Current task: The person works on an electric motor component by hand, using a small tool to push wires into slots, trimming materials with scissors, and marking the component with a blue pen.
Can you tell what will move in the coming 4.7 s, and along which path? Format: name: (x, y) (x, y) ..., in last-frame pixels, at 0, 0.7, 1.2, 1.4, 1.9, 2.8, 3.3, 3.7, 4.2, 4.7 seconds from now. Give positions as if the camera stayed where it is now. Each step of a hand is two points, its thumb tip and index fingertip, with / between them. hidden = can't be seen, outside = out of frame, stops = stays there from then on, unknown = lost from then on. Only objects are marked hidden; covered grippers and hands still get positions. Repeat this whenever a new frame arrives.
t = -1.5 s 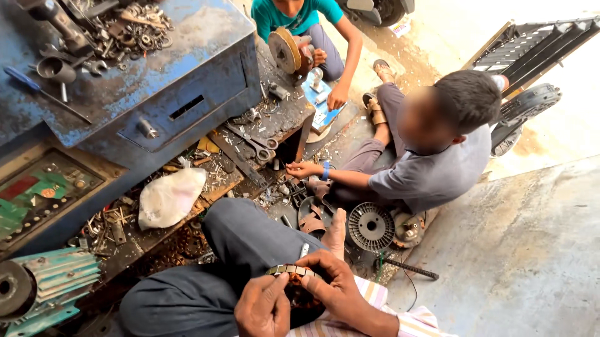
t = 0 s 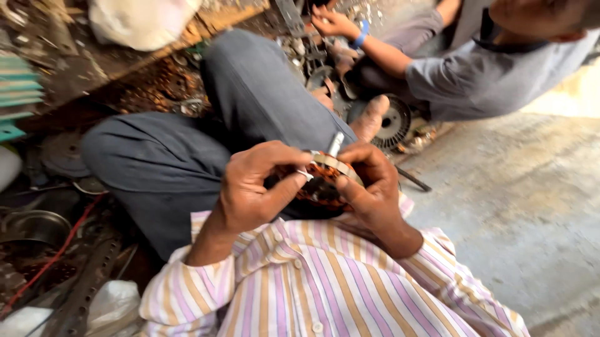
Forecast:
round motor stator with copper windings: (319, 180) (319, 197) (319, 196) (316, 193) (321, 193) (332, 212) (342, 217) (337, 215) (328, 214) (329, 209)
blue-handled screwdriver: hidden hidden hidden hidden outside (261, 193) (310, 178) (304, 264) (263, 189) (262, 212)
small white insulation paper piece: (305, 174) (196, 39) hidden hidden hidden hidden hidden hidden hidden hidden
left hand: (296, 173)/(300, 159) (322, 141)/(322, 136) outside outside outside (306, 204)/(301, 196) (339, 202)/(332, 192) (323, 227)/(324, 223) (306, 200)/(295, 198) (299, 200)/(288, 193)
right hand: (340, 181)/(343, 162) (336, 187)/(335, 171) (340, 187)/(339, 171) (340, 185)/(340, 169) (325, 190)/(336, 169) (340, 222)/(337, 197) (344, 218)/(335, 202) (340, 213)/(331, 199) (342, 216)/(333, 199) (335, 212)/(330, 194)

